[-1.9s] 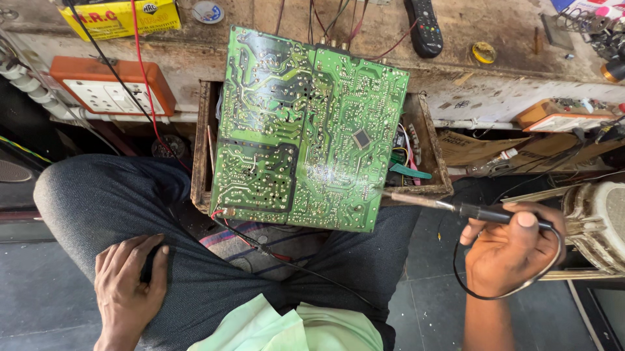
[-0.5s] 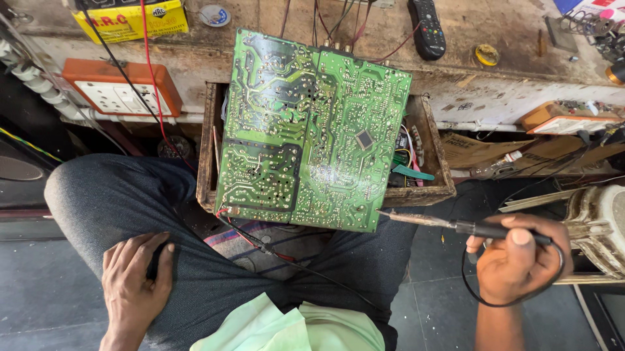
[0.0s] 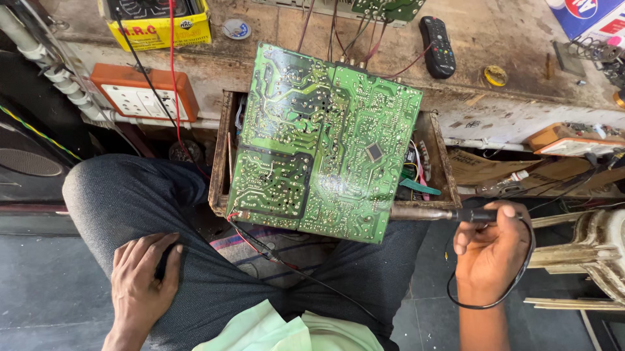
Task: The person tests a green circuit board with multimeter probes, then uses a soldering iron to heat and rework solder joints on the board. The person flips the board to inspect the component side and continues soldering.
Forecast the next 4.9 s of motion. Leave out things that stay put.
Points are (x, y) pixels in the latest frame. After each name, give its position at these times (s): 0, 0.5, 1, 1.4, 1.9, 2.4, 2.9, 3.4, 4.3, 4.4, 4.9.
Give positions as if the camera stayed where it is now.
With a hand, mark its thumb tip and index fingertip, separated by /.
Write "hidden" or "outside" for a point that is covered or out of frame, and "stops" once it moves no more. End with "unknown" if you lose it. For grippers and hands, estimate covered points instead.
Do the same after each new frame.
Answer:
black-handled soldering iron: (461, 214) (435, 177) (430, 174) (430, 175) (431, 176) (425, 177) (428, 178) (429, 178) (427, 179) (427, 179) (460, 179)
right hand: (509, 211)/(489, 218) (493, 179)/(471, 180) (490, 175)/(466, 183) (489, 178)/(469, 180) (491, 178)/(470, 181) (486, 179)/(464, 183) (490, 181)/(467, 184) (490, 182)/(471, 184) (489, 184)/(471, 184) (489, 184)/(470, 185) (532, 188)/(504, 187)

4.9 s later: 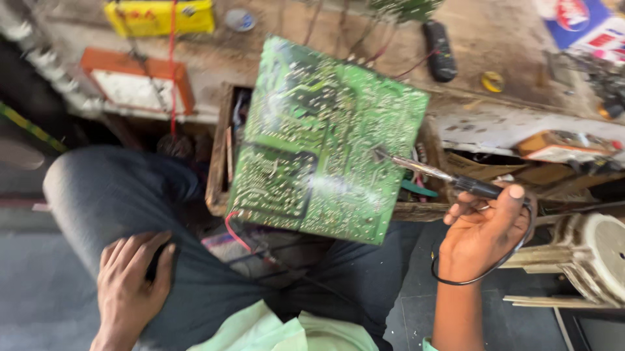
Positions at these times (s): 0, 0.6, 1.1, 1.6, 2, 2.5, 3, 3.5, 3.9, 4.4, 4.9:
large green circuit board: (327, 144) (327, 144) (337, 157) (336, 158) (336, 159) (335, 157) (335, 159) (366, 181) (359, 202) (308, 178) (310, 170)
black-handled soldering iron: (457, 181) outside outside (622, 77) (624, 77) (602, 82) outside outside outside hidden hidden
left hand: (169, 248)/(164, 235) (168, 176)/(164, 165) (249, 118)/(277, 128) (246, 107)/(282, 127) (244, 107)/(283, 128) (241, 109)/(281, 126) (238, 116)/(276, 127) (279, 207)/(276, 159) (322, 257)/(282, 195) (395, 229)/(371, 185) (266, 196)/(221, 163)
right hand: (526, 192)/(499, 190) outside outside outside outside (594, 95)/(609, 87) (600, 122)/(622, 104) (600, 176)/(606, 166) (568, 198)/(565, 184) (413, 190)/(403, 165) (386, 175)/(388, 148)

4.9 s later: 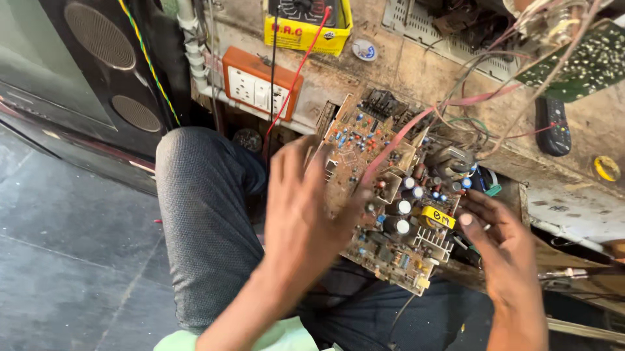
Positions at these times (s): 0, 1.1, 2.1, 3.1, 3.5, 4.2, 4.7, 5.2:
large green circuit board: (381, 190) (369, 188) (366, 187) (368, 186) (369, 188) (369, 188) (378, 189) (368, 186)
left hand: (362, 197)/(336, 155) (323, 186)/(309, 153) (322, 185)/(305, 150) (322, 186)/(307, 151) (324, 186)/(310, 153) (324, 185)/(312, 152) (327, 182)/(304, 141) (339, 150)/(324, 116)
right hand: (463, 219)/(471, 193) (384, 128)/(355, 117) (382, 115)/(359, 105) (392, 114)/(361, 107) (393, 115)/(362, 109) (393, 115)/(361, 115) (387, 115)/(362, 107) (383, 116)/(360, 110)

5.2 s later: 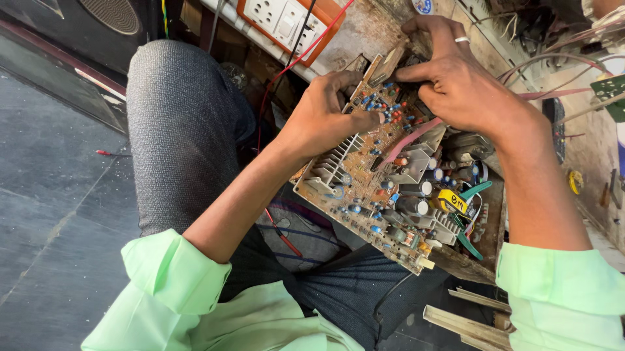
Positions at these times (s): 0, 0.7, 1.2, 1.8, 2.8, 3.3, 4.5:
large green circuit board: (391, 164) (390, 163) (391, 165) (392, 164) (386, 156) (391, 164) (417, 174)
left hand: (377, 120)/(357, 76) (377, 120)/(364, 79) (378, 121)/(368, 84) (379, 119)/(369, 79) (428, 149)/(436, 96) (457, 214)/(454, 181) (352, 123)/(360, 125)
right hand: (423, 91)/(398, 78) (423, 91)/(398, 76) (422, 94)/(397, 80) (428, 93)/(406, 73) (457, 220)/(457, 201) (443, 230)/(440, 213) (500, 217)/(484, 199)

